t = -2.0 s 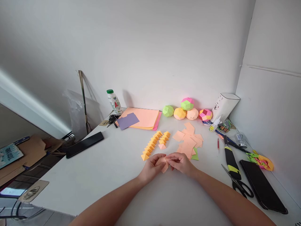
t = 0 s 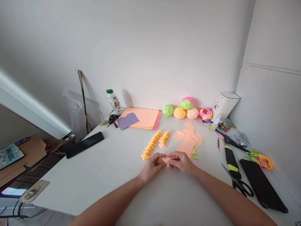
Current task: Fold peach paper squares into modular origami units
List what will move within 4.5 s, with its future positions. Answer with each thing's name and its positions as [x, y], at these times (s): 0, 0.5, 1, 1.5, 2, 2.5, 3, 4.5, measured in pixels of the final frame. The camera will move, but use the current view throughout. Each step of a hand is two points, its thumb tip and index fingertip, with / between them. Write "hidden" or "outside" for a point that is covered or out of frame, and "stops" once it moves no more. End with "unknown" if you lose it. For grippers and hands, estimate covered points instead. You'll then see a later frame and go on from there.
left hand: [166, 164]/[167, 158] [166, 164]/[167, 159] [165, 165]/[166, 160] [166, 164]/[166, 160] [167, 163]/[166, 160] [167, 162]/[166, 164] stops
right hand: [169, 161]/[167, 158] [168, 161]/[167, 161] [168, 162]/[167, 161] [168, 161]/[166, 162] [168, 163]/[165, 162] [169, 163]/[166, 163] [168, 162]/[166, 163] [167, 163]/[166, 167]

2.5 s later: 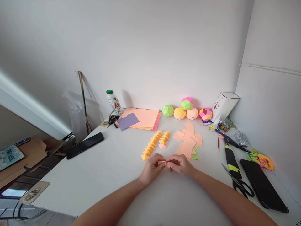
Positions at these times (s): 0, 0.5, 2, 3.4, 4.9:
left hand: [167, 163]/[166, 164] [165, 161]/[166, 164] [165, 161]/[165, 165] [164, 160]/[163, 162] [161, 162]/[160, 166]
right hand: [169, 164]/[166, 164] [168, 163]/[166, 163] [167, 163]/[166, 168] [170, 165]/[173, 167] [171, 162]/[174, 167]

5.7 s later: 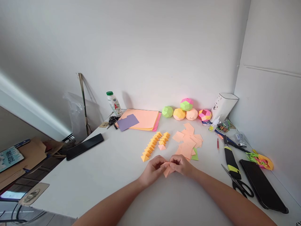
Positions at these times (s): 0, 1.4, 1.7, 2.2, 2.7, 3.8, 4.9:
peach origami paper: [168, 169] [165, 163] [165, 164] [165, 164] [165, 164] [165, 166] [165, 162]
left hand: [167, 164]/[166, 167] [166, 163]/[165, 157] [167, 164]/[167, 160] [167, 164]/[167, 159] [167, 163]/[166, 160] [168, 165]/[164, 165] [165, 161]/[168, 161]
right hand: [170, 165]/[173, 167] [169, 161]/[166, 157] [168, 162]/[166, 159] [168, 162]/[167, 159] [168, 162]/[167, 162] [168, 166]/[169, 167] [167, 163]/[170, 158]

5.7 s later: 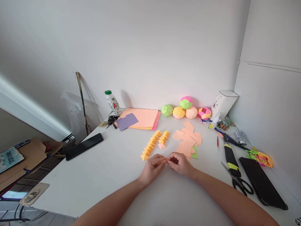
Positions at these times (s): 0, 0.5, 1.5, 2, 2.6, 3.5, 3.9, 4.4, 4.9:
left hand: [165, 162]/[170, 160] [165, 161]/[169, 162] [166, 162]/[167, 165] [166, 162]/[164, 165] [166, 161]/[158, 167] [165, 162]/[162, 164] [165, 162]/[161, 165] [166, 163]/[161, 167] [166, 164]/[162, 168]

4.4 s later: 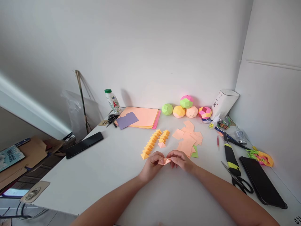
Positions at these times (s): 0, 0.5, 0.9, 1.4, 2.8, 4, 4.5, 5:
left hand: [166, 162]/[161, 166] [167, 163]/[162, 167] [164, 162]/[163, 165] [163, 163]/[166, 157] [166, 160]/[161, 166] [168, 163]/[171, 165] [166, 159]/[169, 165] [166, 159]/[168, 165]
right hand: [170, 158]/[167, 159] [170, 156]/[168, 159] [169, 160]/[168, 160] [168, 161]/[168, 161] [169, 166]/[162, 166] [166, 161]/[170, 161] [167, 161]/[169, 164] [166, 162]/[169, 165]

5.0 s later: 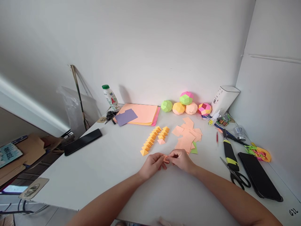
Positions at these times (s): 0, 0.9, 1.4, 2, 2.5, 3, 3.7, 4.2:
left hand: [165, 155]/[168, 161] [168, 159]/[165, 164] [167, 158]/[167, 165] [168, 157]/[164, 164] [167, 156]/[164, 164] [164, 153]/[166, 157] [167, 155]/[169, 161] [168, 160]/[169, 152]

